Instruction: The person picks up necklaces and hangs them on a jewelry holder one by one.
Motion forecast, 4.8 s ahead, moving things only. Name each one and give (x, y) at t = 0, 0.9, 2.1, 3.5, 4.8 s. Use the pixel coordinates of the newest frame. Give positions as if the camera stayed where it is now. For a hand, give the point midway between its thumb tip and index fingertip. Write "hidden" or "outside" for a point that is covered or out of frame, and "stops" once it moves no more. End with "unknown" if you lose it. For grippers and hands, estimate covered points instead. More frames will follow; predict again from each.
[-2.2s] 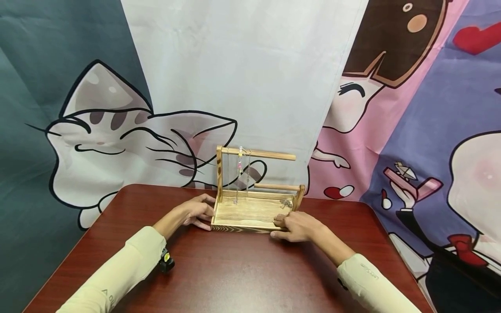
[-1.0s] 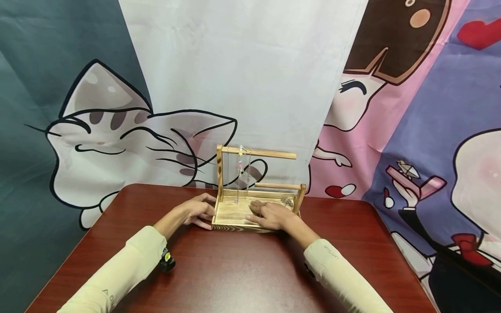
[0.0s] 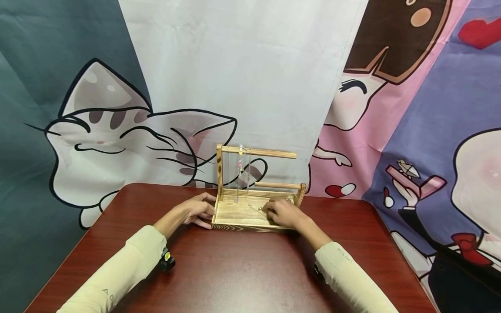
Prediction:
thin necklace with small gold pendant: (258, 209) (257, 208) (255, 209) (257, 206) (274, 188)
right hand: (264, 213) (266, 215) (259, 209) (260, 200) (278, 175)

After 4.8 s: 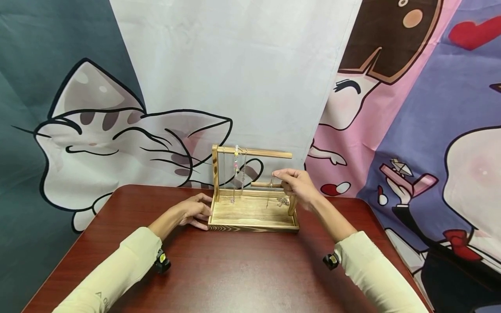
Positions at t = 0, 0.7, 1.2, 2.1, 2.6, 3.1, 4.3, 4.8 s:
thin necklace with small gold pendant: (270, 189) (279, 177) (289, 171) (291, 172) (288, 174) (286, 174) (266, 173) (261, 173)
right hand: (274, 175) (284, 159) (294, 148) (296, 147) (292, 149) (289, 149) (269, 148) (262, 150)

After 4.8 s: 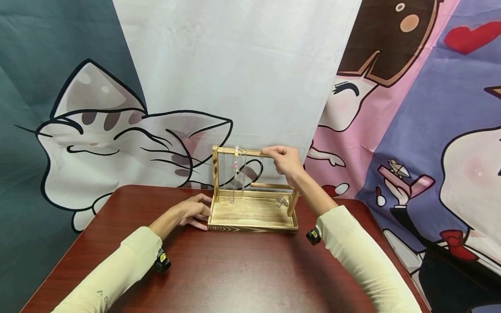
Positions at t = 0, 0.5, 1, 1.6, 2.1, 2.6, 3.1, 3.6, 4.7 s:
right hand: (261, 151) (255, 153) (254, 156) (259, 164) (259, 176) (253, 191) (256, 200) (261, 204) (269, 204)

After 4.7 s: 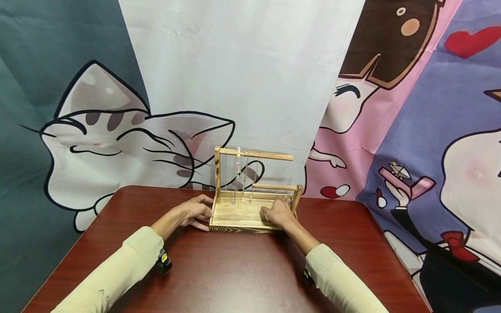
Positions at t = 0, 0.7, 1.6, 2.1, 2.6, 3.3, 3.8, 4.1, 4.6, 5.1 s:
silver chain necklace with pendant: (285, 200) hidden hidden hidden hidden (250, 207) stops
right hand: (270, 205) (269, 213) (261, 215) (249, 217) (240, 217) (251, 206) (256, 208) (253, 212) (251, 217) (255, 213)

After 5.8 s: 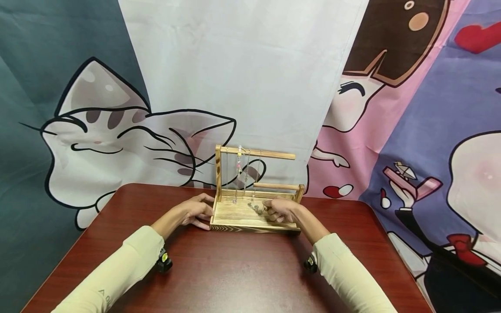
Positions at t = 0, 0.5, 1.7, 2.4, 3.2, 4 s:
silver chain necklace with pendant: (257, 208) (258, 208) (259, 206) (264, 193) (271, 185) (279, 170)
right hand: (265, 208) (266, 204) (264, 189) (269, 170) (277, 155) (287, 137)

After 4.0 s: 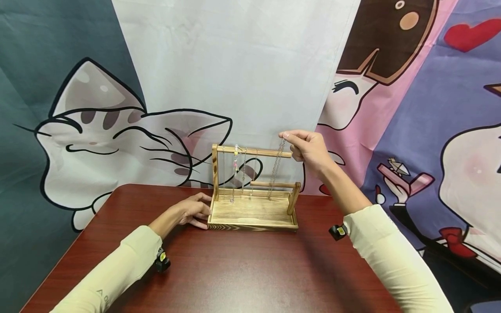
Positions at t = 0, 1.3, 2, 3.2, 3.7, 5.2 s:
silver chain necklace with pendant: (276, 168) (297, 147) (295, 154) (291, 158) (287, 161) (266, 173)
right hand: (283, 135) (307, 106) (303, 114) (298, 117) (293, 121) (267, 141)

